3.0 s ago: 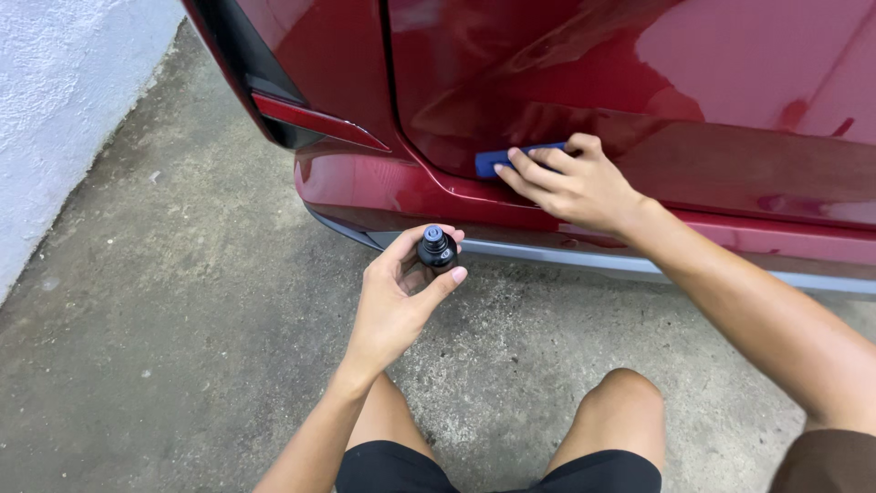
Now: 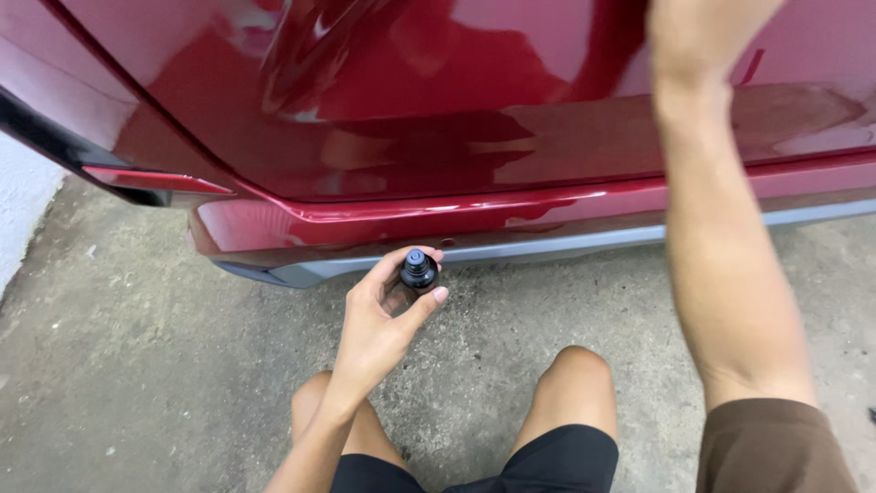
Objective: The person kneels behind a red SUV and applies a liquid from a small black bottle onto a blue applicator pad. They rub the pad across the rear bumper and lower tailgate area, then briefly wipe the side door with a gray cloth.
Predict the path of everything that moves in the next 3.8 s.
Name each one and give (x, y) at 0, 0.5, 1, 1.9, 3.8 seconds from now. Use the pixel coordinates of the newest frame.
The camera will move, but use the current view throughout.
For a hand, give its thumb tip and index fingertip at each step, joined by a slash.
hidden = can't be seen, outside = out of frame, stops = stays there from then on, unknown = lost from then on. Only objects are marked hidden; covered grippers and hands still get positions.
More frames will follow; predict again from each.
small black bottle: (419, 273) (377, 286) (352, 301) (336, 307) (351, 295)
blue applicator pad: hidden (623, 97) (345, 151) (367, 183) (722, 11)
left hand: (441, 293)/(435, 255) (400, 305)/(394, 269) (379, 318)/(372, 283) (360, 324)/(350, 290) (374, 313)/(366, 276)

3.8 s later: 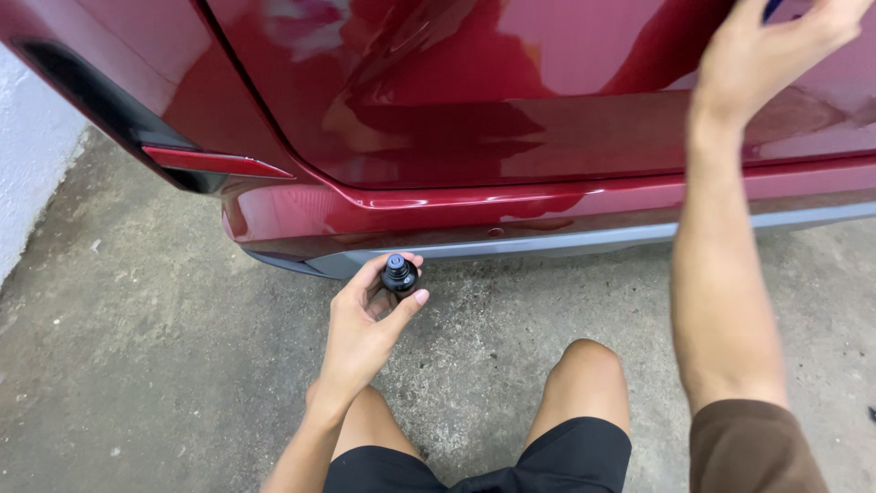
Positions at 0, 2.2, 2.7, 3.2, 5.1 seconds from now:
small black bottle: (398, 277) (376, 283) (403, 285) (439, 285) (355, 312)
blue applicator pad: (773, 8) hidden (455, 101) (727, 94) hidden
left hand: (422, 295)/(413, 258) (394, 301)/(380, 260) (423, 303)/(406, 264) (457, 303)/(452, 270) (376, 328)/(366, 294)

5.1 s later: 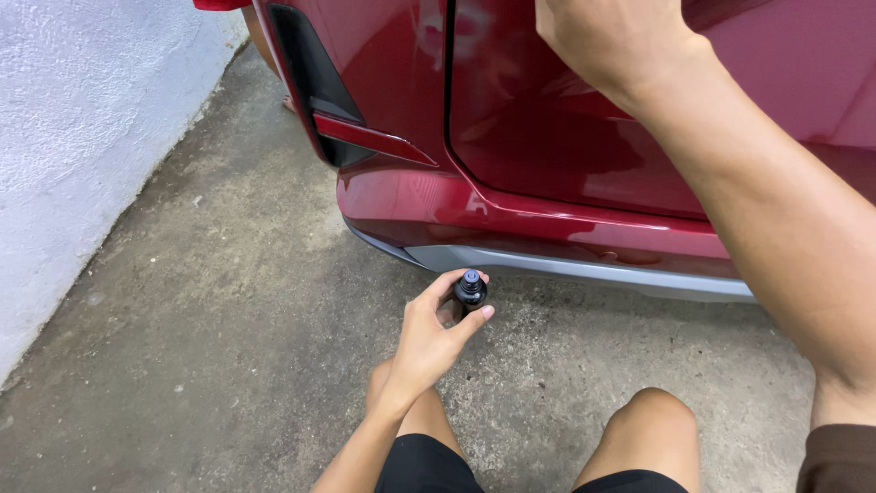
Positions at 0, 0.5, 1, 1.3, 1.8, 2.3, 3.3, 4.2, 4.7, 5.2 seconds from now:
small black bottle: (468, 292) (480, 283) (477, 287) (473, 292) (519, 289) (489, 294) (509, 297) (534, 292) (492, 295) (460, 297)
blue applicator pad: hidden hidden (490, 1) (473, 139) (781, 223) (503, 187) (604, 94) outside outside outside
left hand: (488, 311)/(480, 277) (499, 301)/(493, 268) (496, 305)/(488, 273) (493, 309)/(484, 275) (538, 312)/(533, 280) (509, 313)/(502, 279) (526, 317)/(520, 283) (555, 313)/(549, 281) (513, 315)/(505, 281) (479, 316)/(471, 284)

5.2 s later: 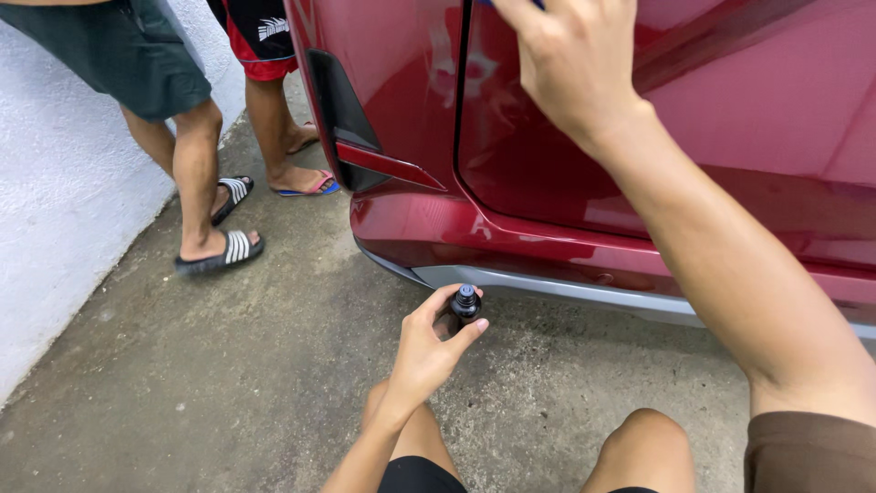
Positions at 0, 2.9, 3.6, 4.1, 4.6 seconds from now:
small black bottle: (465, 305) (478, 305) (470, 307) (498, 314) (516, 317)
blue applicator pad: (527, 4) hidden hidden (595, 222) (554, 210)
left hand: (483, 323)/(475, 293) (496, 324)/(488, 291) (487, 325)/(480, 296) (515, 333)/(509, 302) (533, 335)/(527, 305)

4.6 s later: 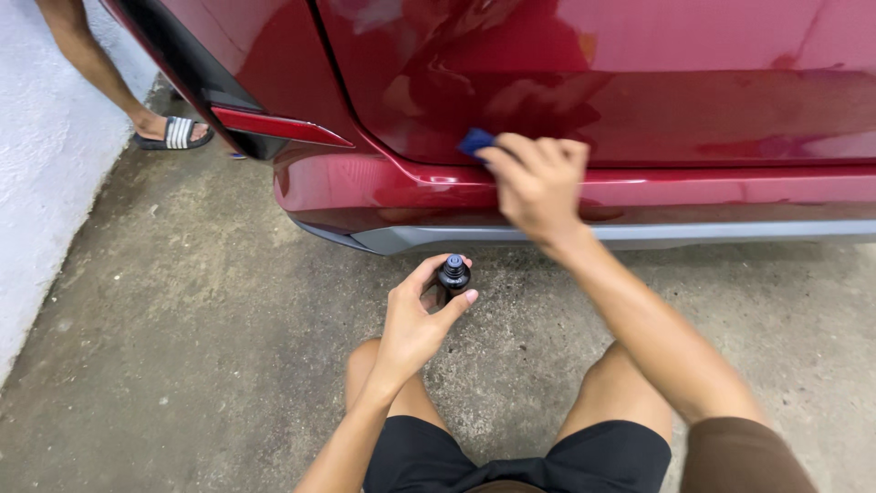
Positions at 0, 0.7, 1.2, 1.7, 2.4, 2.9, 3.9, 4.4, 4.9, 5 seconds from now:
small black bottle: (454, 275) (465, 271) (471, 321) (482, 294) (475, 302) (453, 308) (444, 308) (442, 305) (473, 306) (475, 304)
blue applicator pad: (483, 147) (636, 242) (534, 361) (531, 310) (524, 317) (502, 315) (482, 296) (497, 309) (545, 312) (551, 307)
left hand: (474, 292)/(465, 259) (490, 280)/(483, 250) (505, 367)/(521, 326) (525, 318)/(513, 291) (515, 316)/(509, 300) (492, 313)/(490, 293) (473, 306)/(466, 297) (477, 311)/(474, 300) (500, 304)/(500, 287) (491, 302)/(496, 279)
right hand: (502, 163)/(494, 153) (640, 250)/(654, 227) (545, 347)/(508, 353) (546, 328)/(551, 302) (543, 320)/(547, 300) (521, 321)/(526, 283) (482, 311)/(502, 257) (519, 299)/(502, 292) (562, 311)/(537, 285) (567, 308)/(545, 280)

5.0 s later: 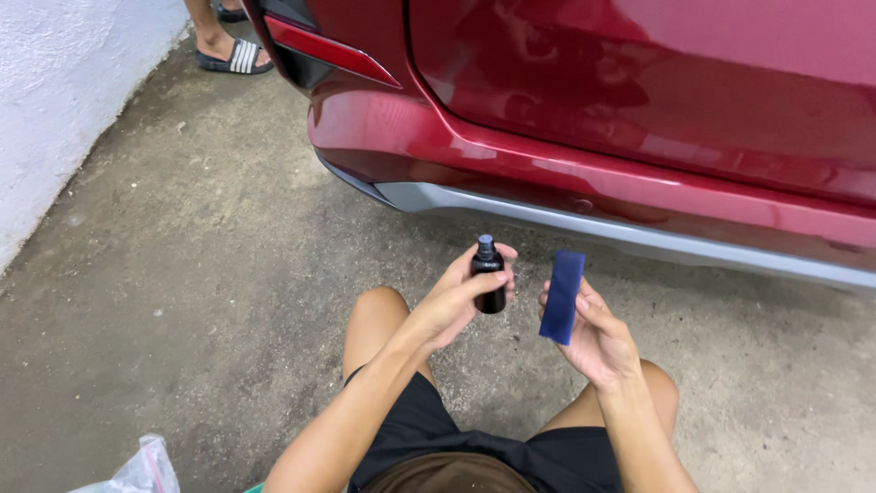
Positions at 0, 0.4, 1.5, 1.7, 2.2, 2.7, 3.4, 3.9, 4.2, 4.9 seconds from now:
small black bottle: (487, 275) (521, 276) (529, 271) (518, 257) (490, 257) (465, 231) (459, 250) (549, 231) (617, 237) (846, 281)
blue applicator pad: (563, 296) (585, 290) (568, 277) (553, 282) (532, 273) (503, 285) (514, 265) (613, 235) (685, 226) outside
left hand: (505, 277)/(514, 255) (539, 295)/(541, 248) (532, 291)/(565, 258) (518, 279)/(551, 244) (491, 277)/(522, 244) (462, 253)/(495, 216) (467, 271)/(476, 233) (565, 252)/(568, 209) (636, 259)/(628, 218) outside/(847, 257)
right hand: (579, 300)/(562, 268) (603, 294)/(593, 275) (584, 281)/(579, 262) (569, 284)/(563, 266) (547, 276)/(541, 258) (518, 286)/(516, 266) (531, 267)/(524, 247) (639, 237)/(622, 213) (711, 229)/(690, 206) outside

